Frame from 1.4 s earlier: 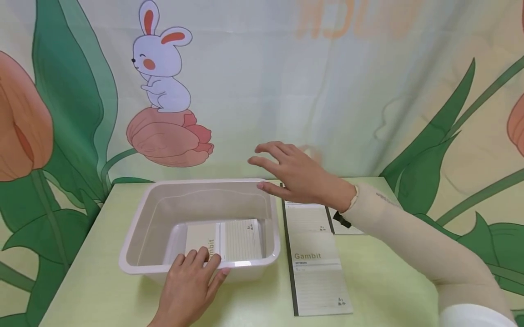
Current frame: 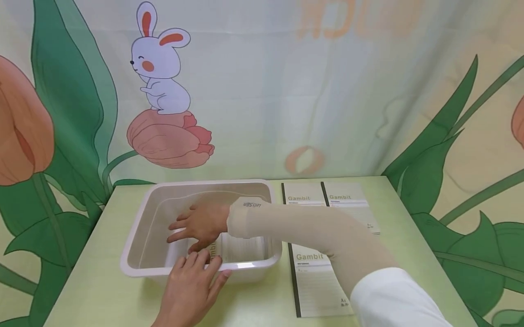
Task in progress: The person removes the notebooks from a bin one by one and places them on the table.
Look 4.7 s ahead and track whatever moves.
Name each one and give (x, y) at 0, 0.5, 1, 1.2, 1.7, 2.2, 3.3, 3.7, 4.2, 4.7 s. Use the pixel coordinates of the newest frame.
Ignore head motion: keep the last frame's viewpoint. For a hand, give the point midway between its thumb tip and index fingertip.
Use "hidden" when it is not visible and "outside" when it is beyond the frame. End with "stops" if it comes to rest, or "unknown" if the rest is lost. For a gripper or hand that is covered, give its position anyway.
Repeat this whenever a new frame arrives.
white Gambit notebook with black spine: (227, 243) (227, 243) (228, 246) (227, 246) (227, 246) (226, 247) (204, 232) (197, 211) (225, 178) (291, 168)
right hand: (185, 239) (194, 245) (196, 247) (197, 246) (198, 247) (198, 244) (185, 212) (188, 186) (219, 151) (288, 144)

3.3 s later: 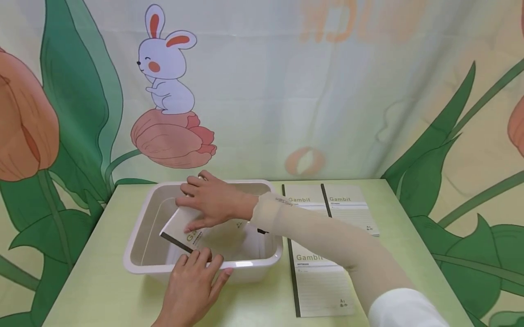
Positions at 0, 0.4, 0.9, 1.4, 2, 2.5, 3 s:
white Gambit notebook with black spine: (209, 229) (203, 207) (231, 176) (294, 168) (368, 223) (380, 261) (374, 267)
right hand: (188, 211) (192, 185) (223, 151) (291, 145) (344, 190) (348, 221) (338, 226)

